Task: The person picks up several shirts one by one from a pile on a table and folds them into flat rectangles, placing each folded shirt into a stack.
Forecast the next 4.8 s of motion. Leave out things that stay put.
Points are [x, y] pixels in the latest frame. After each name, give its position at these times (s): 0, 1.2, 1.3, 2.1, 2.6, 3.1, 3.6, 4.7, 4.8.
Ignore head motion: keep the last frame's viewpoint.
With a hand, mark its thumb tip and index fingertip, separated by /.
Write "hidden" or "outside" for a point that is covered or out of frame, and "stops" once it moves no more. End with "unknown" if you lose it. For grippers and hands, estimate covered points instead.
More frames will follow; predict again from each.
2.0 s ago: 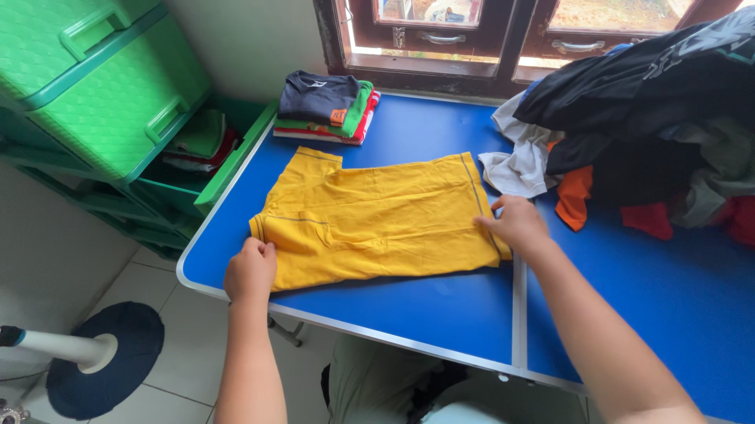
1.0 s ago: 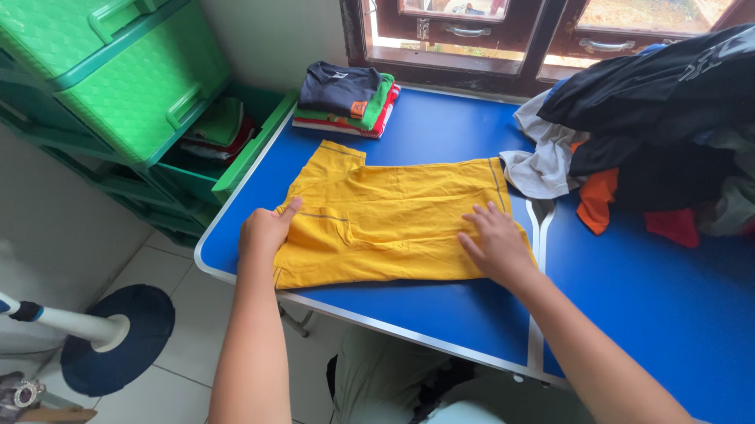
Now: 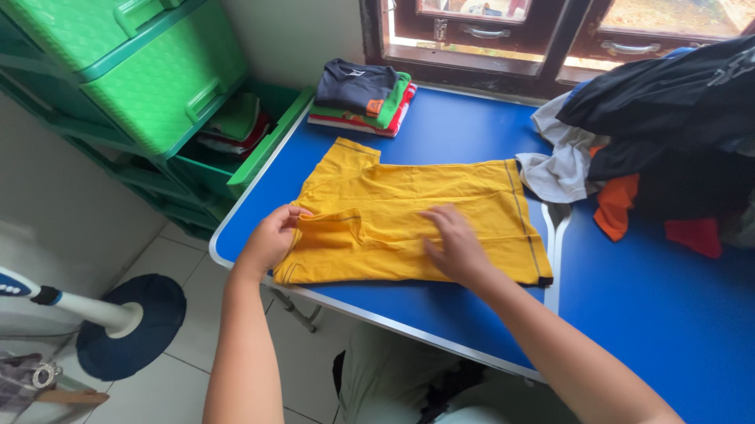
left hand: [293, 231]/[309, 221] [328, 234]/[314, 227] [325, 239]/[316, 230] [321, 241]/[320, 219] [376, 247]/[359, 220] [381, 258]/[357, 229] [338, 262]/[309, 242] [345, 160]/[352, 149] [343, 162]/[346, 156]
right hand: [427, 240]/[426, 215] [468, 246]/[471, 230] [490, 251]/[495, 234] [518, 242]/[511, 217] [449, 260]/[450, 225] [460, 272]/[486, 231] [462, 256]/[487, 221] [494, 178]/[487, 166] [493, 176]/[488, 168]

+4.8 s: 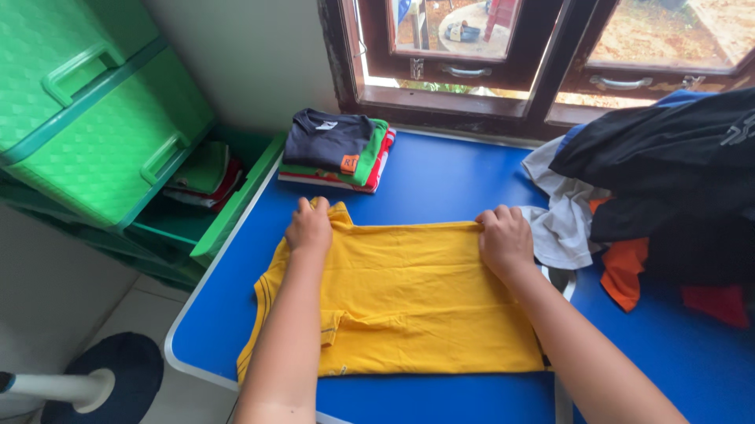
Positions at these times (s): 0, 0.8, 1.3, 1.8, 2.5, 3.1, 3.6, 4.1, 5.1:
yellow t-shirt: [395, 297] [398, 323] [398, 322] [400, 315] [396, 313] stops
left hand: [319, 219]/[323, 210] [300, 334]/[307, 327] [324, 304]/[318, 300] [344, 300]/[330, 273] [330, 289]/[339, 270] [277, 276]/[265, 279] [281, 264]/[263, 266] [286, 271]/[275, 259] [304, 295]/[303, 277]
right hand: [486, 229]/[480, 220] [515, 282]/[511, 280] [492, 295]/[487, 266] [481, 286]/[499, 257] [509, 297]/[522, 267] [494, 310]/[526, 272] [497, 303]/[528, 262] [483, 283]/[501, 254] [511, 296]/[545, 292]

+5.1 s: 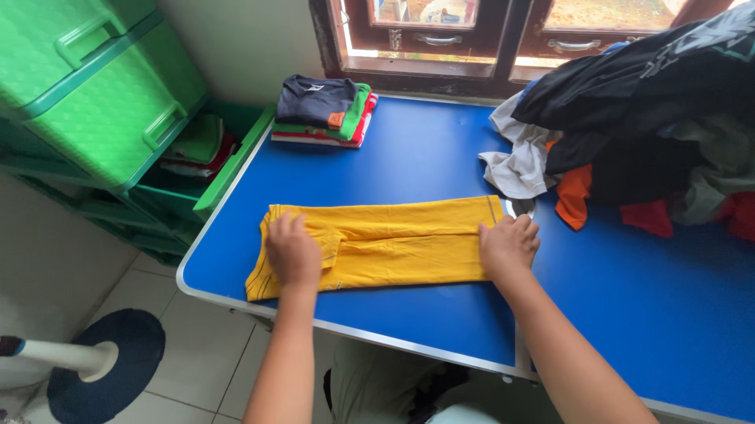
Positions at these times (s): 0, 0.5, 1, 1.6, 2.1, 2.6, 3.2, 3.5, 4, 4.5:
yellow t-shirt: [380, 245] [389, 240] [380, 243] [352, 243] [352, 243] [354, 243] [369, 250] [385, 251] [411, 220] [415, 226]
left hand: [301, 228]/[300, 214] [376, 228]/[362, 207] [456, 225]/[451, 209] [391, 222]/[377, 216] [404, 225]/[393, 207] [326, 223]/[312, 211] [344, 270]/[327, 256] [370, 278]/[365, 259] [421, 250]/[424, 226] [359, 268]/[382, 260]
right hand: [481, 227]/[510, 224] [495, 209]/[519, 202] [459, 202]/[479, 175] [406, 230]/[407, 202] [404, 235]/[407, 206] [391, 244]/[392, 211] [411, 228]/[419, 208] [419, 214]/[418, 208] [448, 231]/[429, 215] [466, 256]/[441, 248]

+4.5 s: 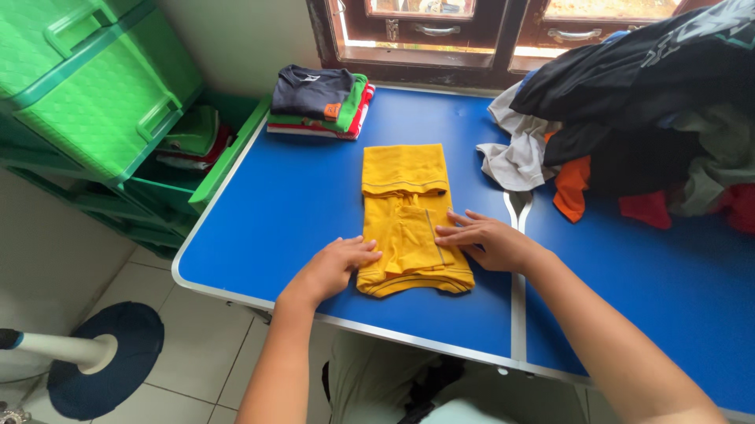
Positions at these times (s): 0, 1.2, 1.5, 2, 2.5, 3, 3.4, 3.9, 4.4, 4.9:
yellow t-shirt: [410, 220] [413, 215] [413, 217] [414, 218] [412, 216] [412, 217] [411, 218] [386, 193] [307, 64] [305, 72]
left hand: [354, 263]/[378, 254] [373, 193]/[367, 203] [367, 200]/[361, 206] [381, 204]/[380, 191] [416, 229]/[405, 209] [416, 234]/[401, 211] [382, 227]/[355, 218] [353, 198]/[342, 193] [266, 81]/[260, 65] [272, 79]/[264, 70]
right hand: [462, 250]/[436, 242] [457, 189]/[455, 210] [454, 197]/[459, 211] [440, 201]/[442, 183] [423, 229]/[425, 203] [424, 233]/[431, 204] [443, 229]/[468, 209] [422, 191]/[432, 177] [337, 76]/[331, 54] [338, 73]/[340, 57]

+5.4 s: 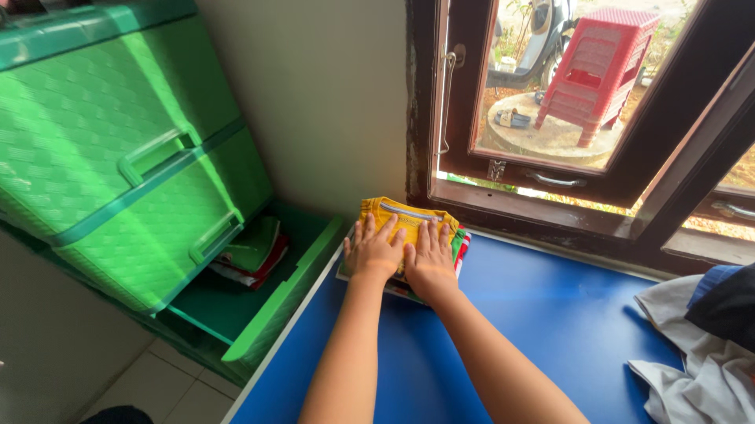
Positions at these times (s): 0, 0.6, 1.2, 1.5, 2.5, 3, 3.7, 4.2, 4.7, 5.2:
yellow t-shirt: [401, 233] [408, 239] [404, 273] stops
white t-shirt: [696, 365] [696, 365] [696, 365] [696, 365] [696, 365] [696, 365] [696, 365] [684, 396] [688, 422] outside
left hand: [404, 229]/[392, 212] [402, 236]/[392, 217] [501, 384]/[487, 346] outside outside outside unknown
right hand: [409, 246]/[427, 222] [425, 256]/[435, 232] [495, 380]/[503, 336] outside outside outside outside outside outside outside

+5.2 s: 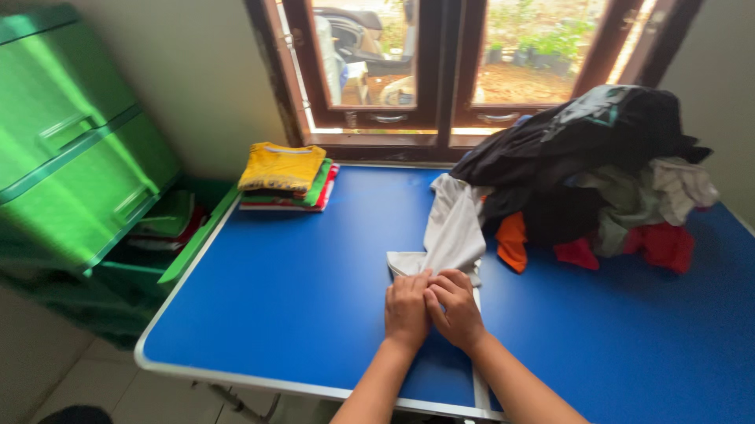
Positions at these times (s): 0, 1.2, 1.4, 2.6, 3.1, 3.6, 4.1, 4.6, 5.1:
white t-shirt: [448, 236] [396, 253] [389, 254] [418, 284] [423, 292] [425, 291] [427, 291] [426, 289] [434, 289]
left hand: [428, 293]/[428, 272] [415, 286]/[415, 272] [418, 286]/[417, 273] [413, 299]/[410, 272] [424, 299]/[414, 292] [415, 299]/[413, 291] [409, 291]/[411, 277] [398, 285]/[389, 279] [407, 292]/[380, 268]
right hand: [427, 294]/[426, 292] [437, 297]/[422, 301] [443, 292]/[434, 297] [430, 302]/[426, 277] [423, 304]/[428, 287] [438, 296]/[437, 285] [440, 289]/[445, 288] [454, 288]/[450, 287] [445, 284]/[460, 253]

